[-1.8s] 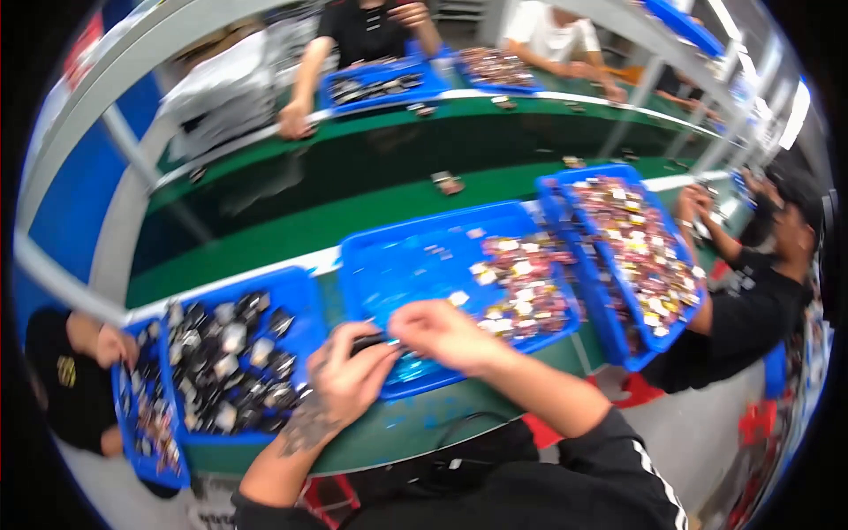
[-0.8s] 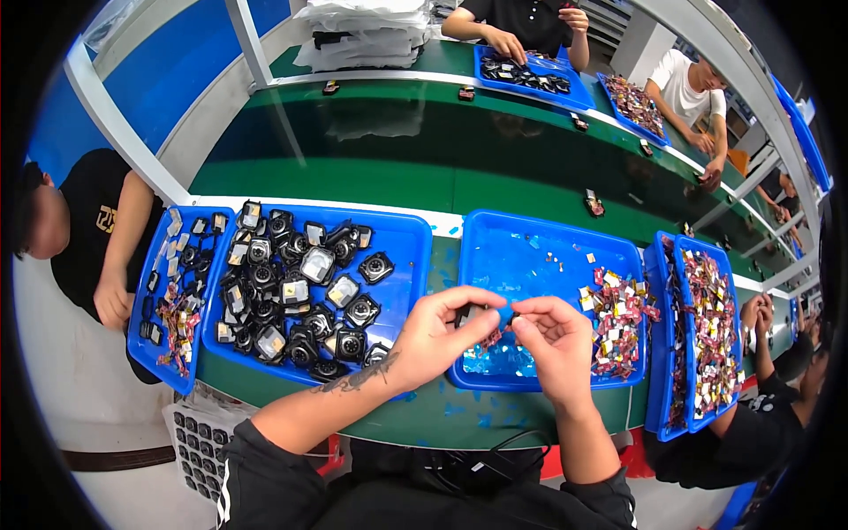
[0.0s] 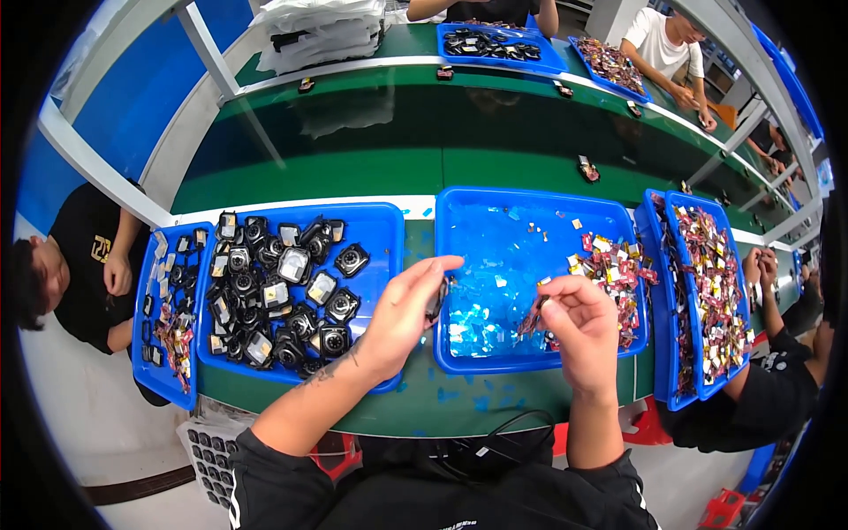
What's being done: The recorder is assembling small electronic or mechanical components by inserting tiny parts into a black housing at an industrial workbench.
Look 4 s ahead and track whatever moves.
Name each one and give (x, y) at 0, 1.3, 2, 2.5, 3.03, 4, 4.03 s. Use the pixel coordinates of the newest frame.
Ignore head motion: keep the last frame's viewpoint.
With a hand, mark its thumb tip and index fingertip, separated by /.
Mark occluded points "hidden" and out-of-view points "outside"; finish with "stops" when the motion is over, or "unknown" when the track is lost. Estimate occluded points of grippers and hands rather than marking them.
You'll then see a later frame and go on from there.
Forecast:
black square housing: (437, 299) (490, 301) (482, 295) (484, 310) (486, 319) (495, 345) (496, 347)
red circuit board with battery: (535, 314) (493, 340) (500, 336) (505, 326) (504, 338) (510, 365) (511, 369)
left hand: (450, 282)/(466, 266) (474, 327)/(487, 287) (462, 305)/(472, 266) (480, 335)/(493, 306) (486, 345)/(486, 331) (483, 370)/(491, 362) (482, 372)/(491, 364)
right hand: (541, 306)/(542, 288) (487, 319)/(501, 318) (487, 342)/(501, 319) (507, 334)/(517, 302) (514, 336)/(517, 328) (513, 373)/(520, 349) (515, 375)/(520, 352)

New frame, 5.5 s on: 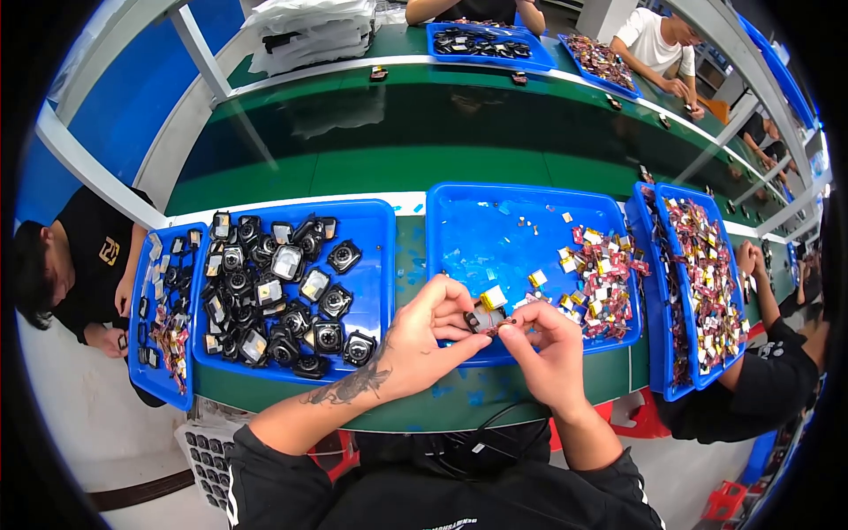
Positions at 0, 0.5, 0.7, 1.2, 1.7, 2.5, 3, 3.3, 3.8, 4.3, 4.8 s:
black square housing: (484, 319) (481, 316) (469, 315) (488, 163) (577, 167) stops
red circuit board with battery: (498, 315) (489, 320) (477, 319) (483, 157) (574, 162) stops
black square housing: (343, 257) (343, 257) (343, 257) (372, 251) (408, 243) (456, 274) (430, 283) (417, 306) (439, 295) (440, 291) (448, 306)
left hand: (484, 342)/(477, 313) (483, 331)/(461, 308) (478, 330)/(455, 305) (356, 276)/(347, 245) (397, 242)/(421, 220) (460, 282)/(454, 239) (435, 308)/(443, 288) (429, 331)/(429, 308) (477, 335)/(477, 316) (465, 310)/(471, 306) (483, 339)/(478, 327)
right hand: (499, 329)/(506, 328) (495, 329)/(509, 322) (485, 328)/(503, 309) (488, 168)/(501, 160) (582, 224)/(581, 225) (533, 306)/(548, 302) (486, 320)/(492, 314) (470, 331)/(474, 312) (495, 328)/(496, 309) (490, 336)/(491, 311) (499, 324)/(499, 327)

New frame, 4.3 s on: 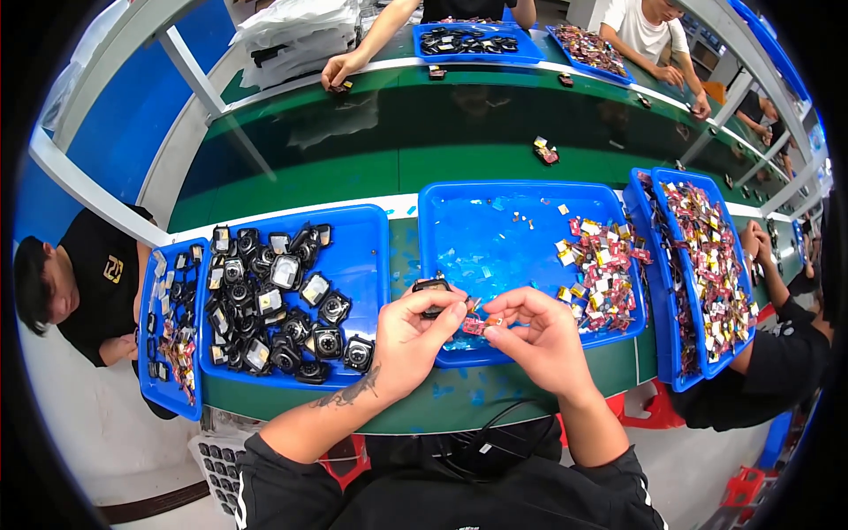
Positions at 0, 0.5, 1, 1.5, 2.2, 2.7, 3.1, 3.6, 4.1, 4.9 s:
black square housing: (431, 291) (438, 306) (437, 305) (448, 327) (420, 288) (413, 289) (425, 292) (448, 285) (431, 276) (428, 281)
red circuit board with battery: (477, 323) (477, 326) (479, 325) (477, 317) (461, 316) (464, 315) (472, 325) (462, 314) (480, 307) (540, 320)
left hand: (459, 310)/(466, 305) (479, 337)/(472, 326) (476, 335)/(473, 323) (472, 340)/(472, 329) (455, 306)/(461, 299) (452, 307)/(454, 298) (462, 319)/(465, 308) (449, 299)/(453, 259) (444, 293)/(453, 260) (454, 305)/(456, 296)
right hand: (485, 335)/(485, 309) (493, 322)/(493, 325) (495, 309)/(491, 314) (484, 309)/(488, 324) (469, 318)/(485, 308) (490, 305)/(484, 295) (480, 313)/(477, 297) (477, 312)/(474, 299) (485, 302)/(489, 289) (543, 327)/(545, 312)

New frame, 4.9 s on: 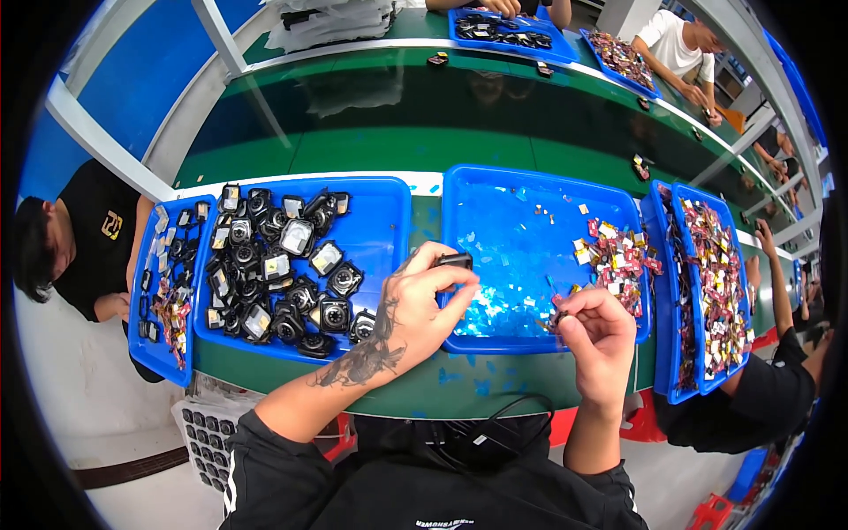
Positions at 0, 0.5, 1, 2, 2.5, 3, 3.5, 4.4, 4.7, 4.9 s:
black square housing: (453, 262) (487, 280) (493, 275) (478, 268) (489, 288) (483, 292) (489, 295) (476, 300) stops
red circuit board with battery: (559, 315) (496, 301) (490, 300) (486, 303) (499, 314) (495, 315) (498, 328) (498, 306) (497, 300) (499, 298)
left hand: (473, 290)/(476, 282) (476, 296)/(489, 253) (481, 298)/(494, 255) (460, 279)/(465, 234) (482, 307)/(500, 291) (485, 307)/(494, 299) (482, 306)/(500, 297) (492, 325)/(485, 312) (488, 319)/(485, 308) (490, 319)/(493, 305)
right hand: (561, 322)/(565, 308) (499, 300)/(508, 291) (496, 293)/(499, 285) (502, 321)/(511, 299) (519, 311)/(518, 295) (509, 307)/(518, 307) (498, 332)/(510, 324) (514, 315)/(518, 310) (511, 316)/(515, 304) (503, 316)/(509, 294)

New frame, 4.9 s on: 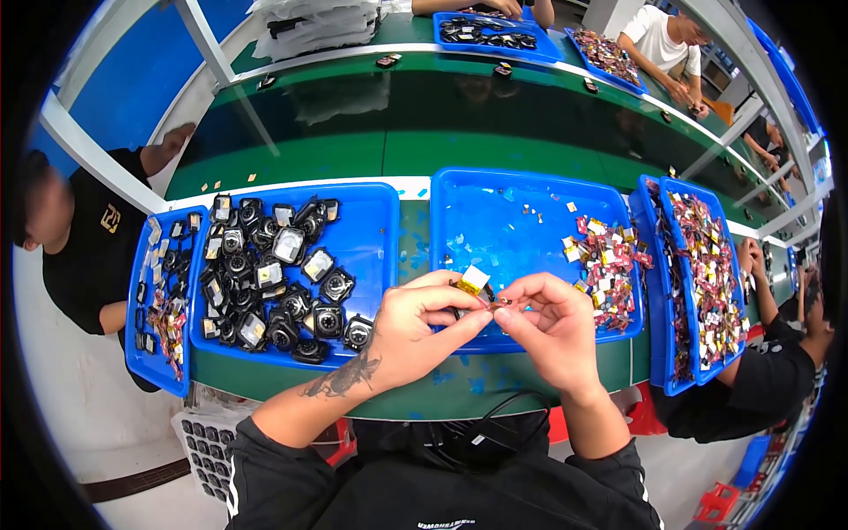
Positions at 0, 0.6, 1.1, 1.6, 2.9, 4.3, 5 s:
black square housing: (470, 298) (474, 285) (476, 283) (486, 280) (523, 144) (556, 142) (556, 142)
red circuit board with battery: (492, 298) (489, 289) (479, 287) (451, 280) (495, 139) (553, 138) (553, 138)
left hand: (483, 319)/(485, 305) (479, 313)/(472, 254) (475, 312)/(467, 257) (463, 302)/(436, 255) (471, 361)/(484, 347) (500, 406)/(503, 395) (351, 275)/(346, 263)
right hand: (496, 315)/(501, 294) (496, 301)/(514, 286) (487, 300)/(507, 298) (458, 301)/(471, 268) (505, 144)/(516, 136) (254, 249)/(234, 216) (339, 212)/(322, 195)

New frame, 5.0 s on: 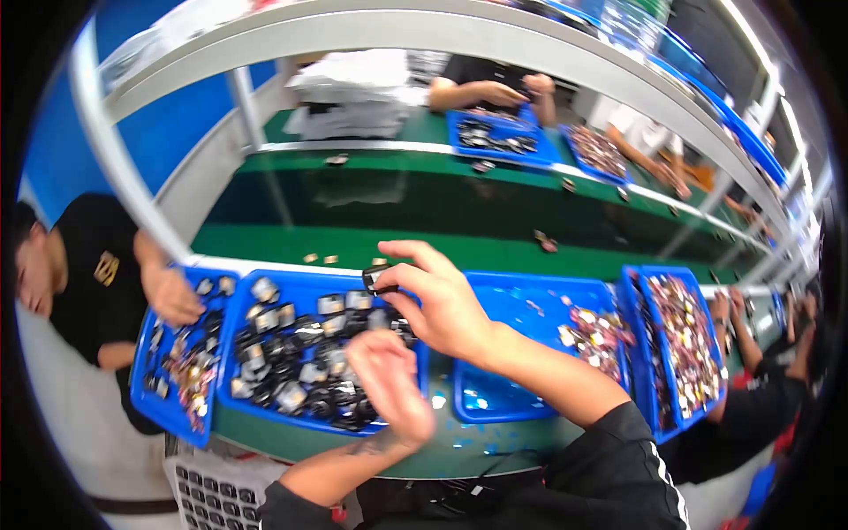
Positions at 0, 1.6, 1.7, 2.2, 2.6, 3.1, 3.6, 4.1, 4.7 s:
black square housing: (380, 280) (481, 370) (481, 370) (478, 369) (471, 375) (476, 357) (498, 355) (497, 356) (499, 364)
red circuit board with battery: hidden (515, 405) (516, 405) (511, 402) (507, 394) (495, 397) (502, 386) (503, 389) (507, 396)
left hand: (409, 358)/(401, 348) (507, 405)/(514, 392) (506, 404)/(512, 391) (506, 400)/(508, 391) (497, 386)/(499, 376) (477, 356)/(483, 347) (491, 374)/(501, 342) (491, 376)/(501, 344) (492, 383)/(502, 350)
right hand: (392, 306)/(382, 291) (527, 377)/(522, 367) (529, 375)/(526, 364) (512, 373)/(516, 371) (505, 382)/(501, 373) (497, 383)/(492, 366) (503, 371)/(505, 363) (501, 372)/(502, 362) (501, 375)/(515, 375)

